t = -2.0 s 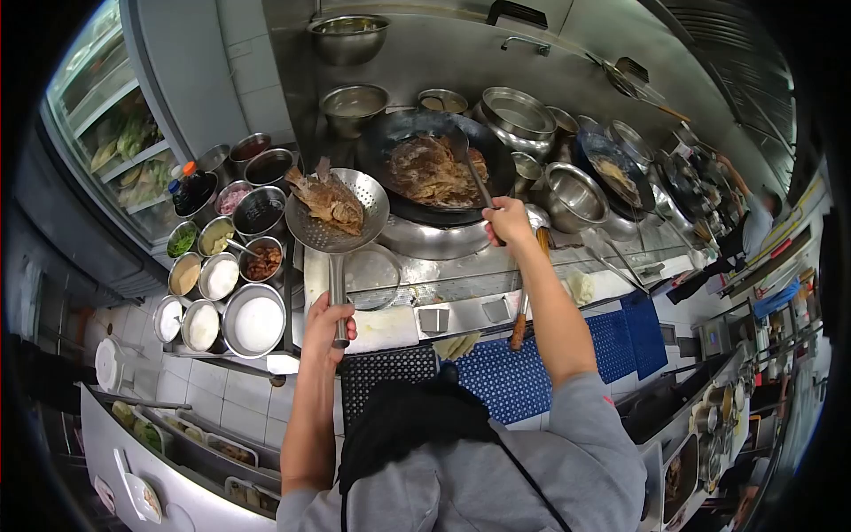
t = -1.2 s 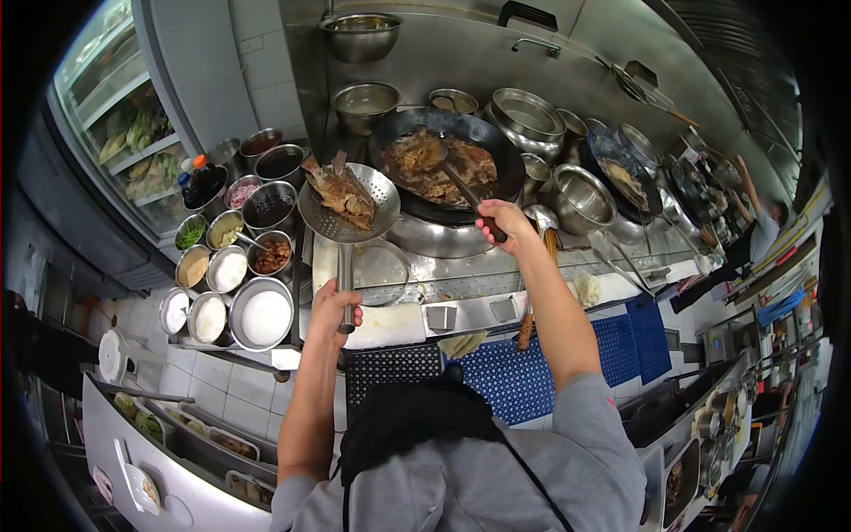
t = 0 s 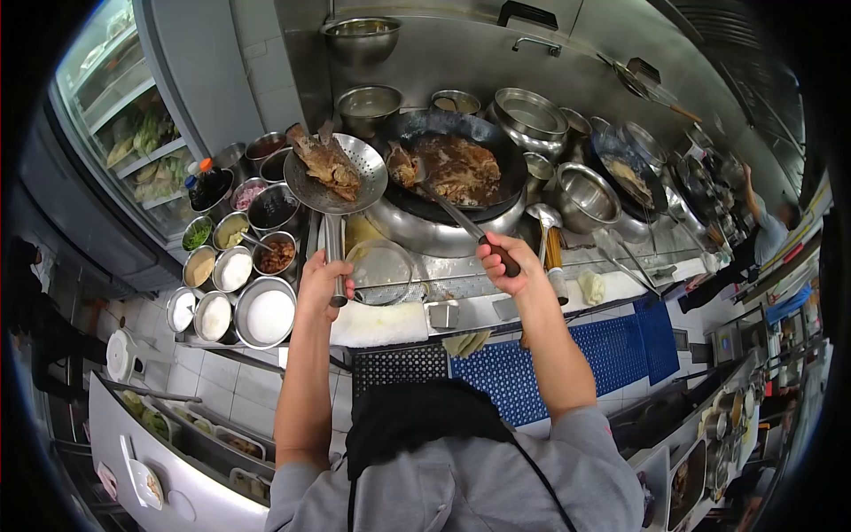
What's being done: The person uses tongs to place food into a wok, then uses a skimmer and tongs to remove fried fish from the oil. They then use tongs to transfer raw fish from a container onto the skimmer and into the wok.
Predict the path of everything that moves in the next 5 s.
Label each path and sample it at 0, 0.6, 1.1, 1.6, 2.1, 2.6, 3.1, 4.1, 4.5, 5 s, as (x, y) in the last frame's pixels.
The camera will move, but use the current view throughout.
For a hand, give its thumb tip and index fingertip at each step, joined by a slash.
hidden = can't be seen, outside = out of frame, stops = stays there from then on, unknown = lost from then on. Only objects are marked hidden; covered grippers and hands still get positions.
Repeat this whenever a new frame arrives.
perforated steel skimmer: (335, 182) (409, 154) (421, 155) (405, 160) (404, 157) (420, 162) (436, 162) (414, 161) (411, 157) (397, 154)
long metal wok spatula: (456, 214) (493, 188) (552, 186) (531, 186) (502, 180) (529, 180) (521, 157) (538, 193) (520, 197) (503, 198)
browned whole fish: (327, 164) (396, 140) (401, 143) (385, 148) (384, 144) (402, 146) (419, 149) (398, 152) (392, 147) (380, 144)
browned whole fish: (403, 165) (428, 124) (427, 151) (412, 153) (409, 150) (425, 154) (444, 157) (427, 162) (419, 161) (406, 160)
browned whole fish: (472, 158) (472, 158) (472, 158) (468, 154) (451, 141) (480, 141) (474, 115) (403, 140) (396, 137) (383, 138)
browned whole fish: (463, 185) (463, 185) (463, 185) (463, 185) (463, 185) (463, 185) (463, 185) (463, 185) (465, 170) (460, 152)
left hand: (348, 265)/(342, 256) (419, 211)/(415, 211) (415, 216)/(409, 214) (399, 225)/(392, 221) (397, 222)/(388, 218) (415, 220)/(406, 214) (430, 219)/(425, 219) (409, 217)/(402, 213) (395, 220)/(387, 215) (389, 220)/(378, 213)
right hand: (489, 232)/(489, 239) (532, 214)/(517, 207) (562, 215)/(562, 203) (553, 196)/(550, 197) (517, 202)/(517, 195) (552, 202)/(546, 196) (539, 179)/(536, 174) (564, 231)/(558, 212) (541, 209)/(536, 203) (526, 221)/(521, 214)

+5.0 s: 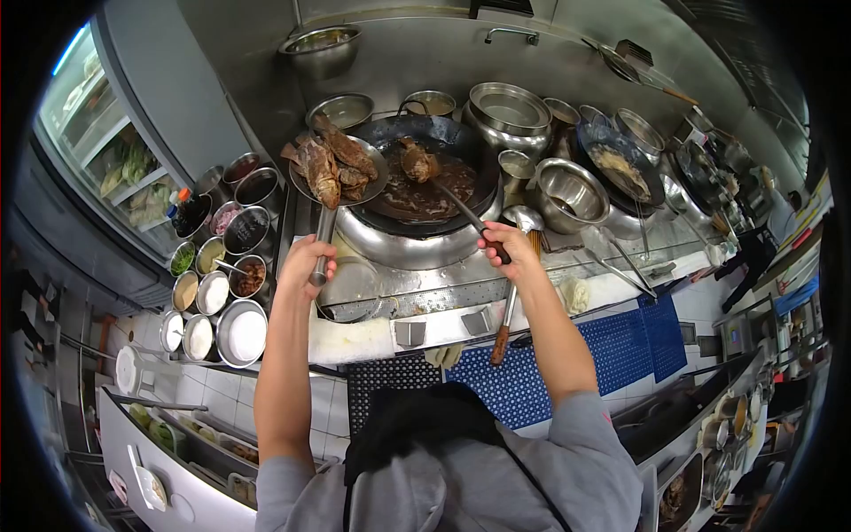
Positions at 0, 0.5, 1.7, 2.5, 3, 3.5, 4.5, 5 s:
perforated steel skimmer: (336, 178) (368, 178) (379, 182) (378, 180) (379, 178) (379, 181) (393, 179) (394, 173)
long metal wok spatula: (461, 209) (479, 196) (428, 221) (421, 231) (447, 226) (432, 223) (473, 184) (476, 208)
browned whole fish: (318, 170) (350, 169) (365, 171) (359, 167) (358, 168) (354, 174) (367, 167) (366, 161)
browned whole fish: (351, 181) (383, 180) (394, 187) (388, 185) (387, 183) (381, 185) (396, 185) (396, 179)
browned whole fish: (348, 152) (379, 152) hidden hidden (409, 167) (414, 169) (425, 174) (430, 170)
browned whole fish: (418, 162) (398, 152) hidden hidden hidden hidden (383, 152) (394, 149)
left hand: (332, 247)/(324, 240) (364, 237)/(360, 236) (363, 232)/(358, 232) (359, 219)/(357, 221) (358, 234)/(359, 236) (356, 234)/(359, 236) (372, 233)/(371, 235) (367, 233)/(365, 233)
right hand: (486, 232)/(484, 223) (521, 232)/(516, 217) (444, 309)/(450, 267) (425, 299)/(437, 262) (459, 288)/(467, 257) (470, 304)/(467, 259) (555, 270)/(522, 227) (492, 287)/(501, 243)

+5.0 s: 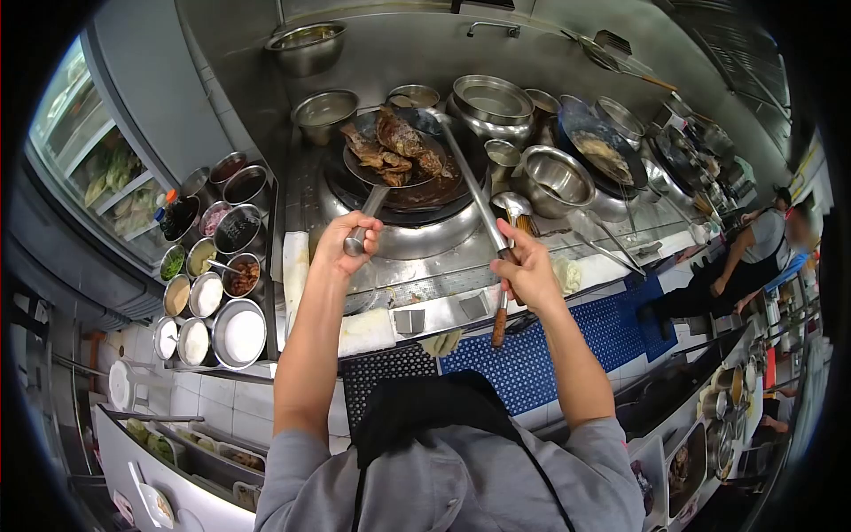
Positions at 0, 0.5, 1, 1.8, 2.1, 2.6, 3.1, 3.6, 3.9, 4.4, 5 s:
perforated steel skimmer: (392, 160) (392, 154) (389, 129) (409, 158) (402, 135) (383, 72) (383, 121) (372, 84) (372, 79) (395, 154) (514, 186)
long metal wok spatula: (475, 190) (442, 210) (447, 187) (532, 193) (535, 220) (384, 253) (290, 221) (289, 224) stops
browned whole fish: (364, 149) (376, 139) (385, 113) (401, 146) (395, 121) (367, 64) (351, 102) (339, 71) (342, 61) (364, 138) hidden
browned whole fish: (395, 166) (404, 159) (412, 131) (420, 138) (411, 133) (394, 123) (376, 114) (382, 125) (385, 131) (390, 142) hidden
browned whole fish: (425, 157) (443, 160) (448, 121) (451, 145) (448, 121) (422, 66) (406, 103) (397, 68) (402, 64) (422, 146) (577, 212)
browned whole fish: (398, 134) (409, 131) (417, 100) (431, 121) (419, 103) (398, 95) (378, 88) (366, 55) (372, 47) (393, 118) hidden
left hand: (368, 220)/(365, 221) (375, 206)/(375, 209) (385, 188)/(384, 181) (382, 224)/(392, 210) (371, 183)/(382, 181) (333, 108)/(344, 117) (329, 173)/(347, 163) (317, 130)/(326, 128) (320, 132)/(332, 130) (348, 216)/(354, 212) (433, 278)/(452, 260)
right hand: (495, 266)/(500, 224) (461, 275)/(468, 244) (480, 244)/(482, 218) (548, 260)/(549, 239) (549, 285)/(551, 263) (437, 312)/(424, 283) (262, 289)/(270, 275) (421, 320)/(419, 309) (489, 363)/(489, 354) (495, 387)/(495, 379) (553, 421)/(556, 412)

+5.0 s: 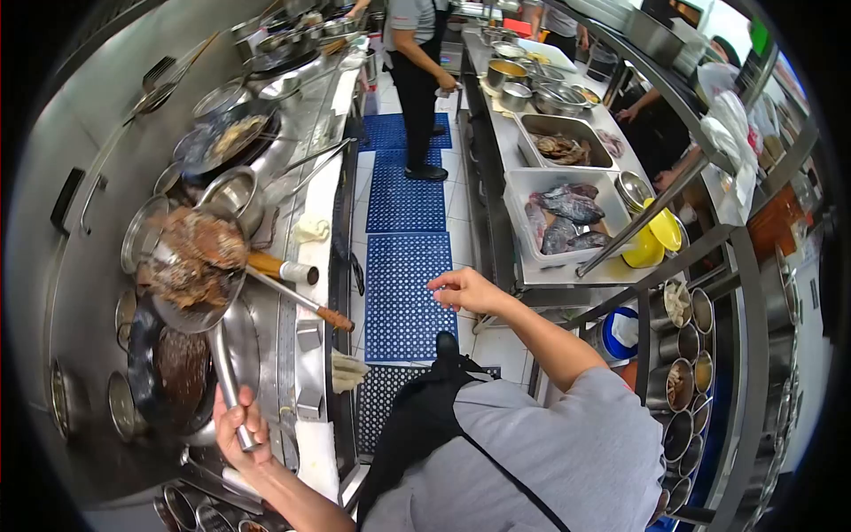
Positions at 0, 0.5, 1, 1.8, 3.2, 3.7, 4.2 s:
perforated steel skimmer: (197, 277) (477, 114) (557, 112) (479, 65) (262, 453) stops
browned whole fish: (213, 239) (513, 97) (577, 117) hidden hidden hidden hidden
left hand: (237, 408)/(230, 379) (449, 174)/(458, 161) (525, 132)/(528, 131) (463, 138)/(455, 116) (182, 363)/(168, 352) unknown
right hand: (436, 297)/(430, 289) (528, 252)/(519, 247) (549, 241)/(539, 231) (533, 207)/(519, 203) (336, 196)/(339, 191) unknown

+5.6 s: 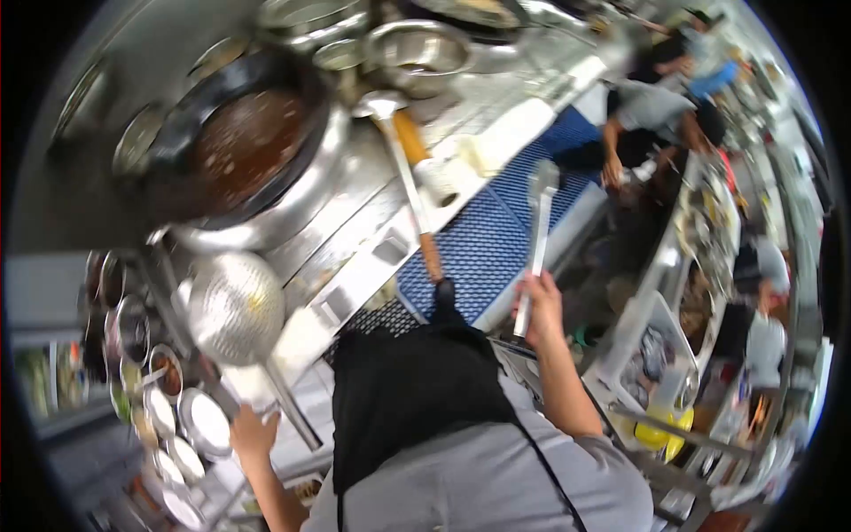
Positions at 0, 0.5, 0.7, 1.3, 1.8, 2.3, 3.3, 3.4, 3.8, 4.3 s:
steel tongs: (536, 246) (554, 214) (612, 249) (712, 340) (723, 309) (735, 308) (504, 75) (372, 91) (450, 98) (508, 110)
browned whole fish: hidden hidden hidden hidden (710, 287) (724, 293) (419, 51) (295, 98) (270, 113) (248, 129)
left hand: (276, 413)/(251, 408) (283, 419)/(284, 412) (256, 403)/(255, 398) (376, 347)/(378, 333) (424, 325)/(422, 312) (465, 310)/(465, 295) (357, 376)/(359, 360) (349, 392)/(349, 375) (338, 434)/(332, 419) (389, 373)/(390, 353)
right hand: (525, 270)/(522, 266) (560, 239)/(556, 236) (615, 270)/(609, 267) (705, 365)/(712, 372) (738, 328)/(740, 325) (753, 320)/(754, 317) (588, 121)/(577, 72) (431, 108)/(409, 72) (229, 198)/(226, 182) (526, 135)/(544, 130)

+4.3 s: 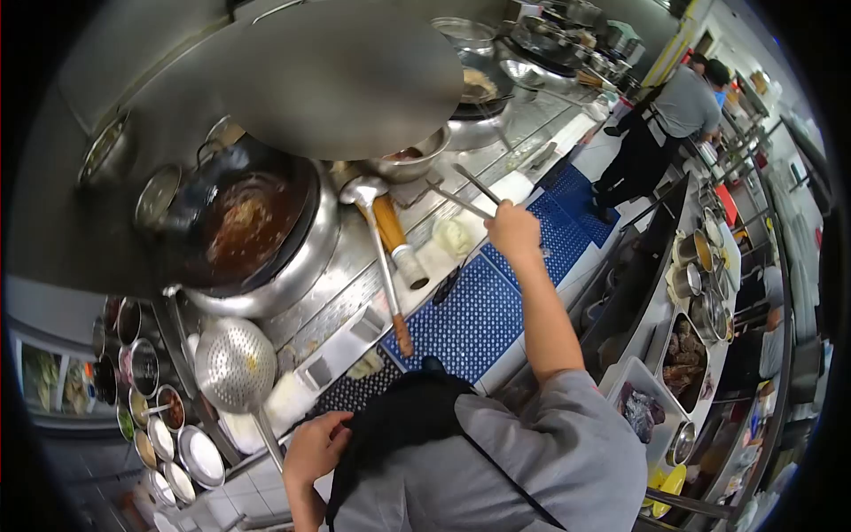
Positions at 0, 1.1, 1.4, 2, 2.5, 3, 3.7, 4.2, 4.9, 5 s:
perforated steel skimmer: (237, 368) (237, 368) (231, 375) (203, 365) (339, 126) (393, 105) (404, 113) (403, 124) (397, 115) (398, 115)
wire mesh strainer: (465, 90) (465, 90) (471, 83) (472, 85) (458, 69) (462, 76) (432, 50) (497, 65) (447, 79) (450, 77)
reddish-brown fried meat pieces: hidden hidden hidden (478, 84) (463, 82) (459, 78) (426, 100) (425, 105) (426, 97) (427, 97)
pale fried food pieces: hidden (489, 77) (489, 77) (489, 77) (489, 77) (489, 77) (489, 77) (489, 77) (452, 67) (457, 66)
left hand: (346, 433)/(349, 417) (271, 416)/(253, 403) (292, 456)/(264, 447) (342, 436)/(309, 437) (452, 206)/(410, 198) (461, 151)/(436, 145) (462, 157)/(447, 152) (456, 175)/(437, 167) stops
right hand: (483, 221)/(502, 213) (508, 141)/(516, 132) (505, 125)/(505, 123) (544, 88)/(540, 86) (544, 93)/(543, 95) (515, 115)/(515, 115) (524, 113)/(515, 113) (553, 89)/(553, 92) (501, 109)/(500, 111) (497, 111)/(498, 112)

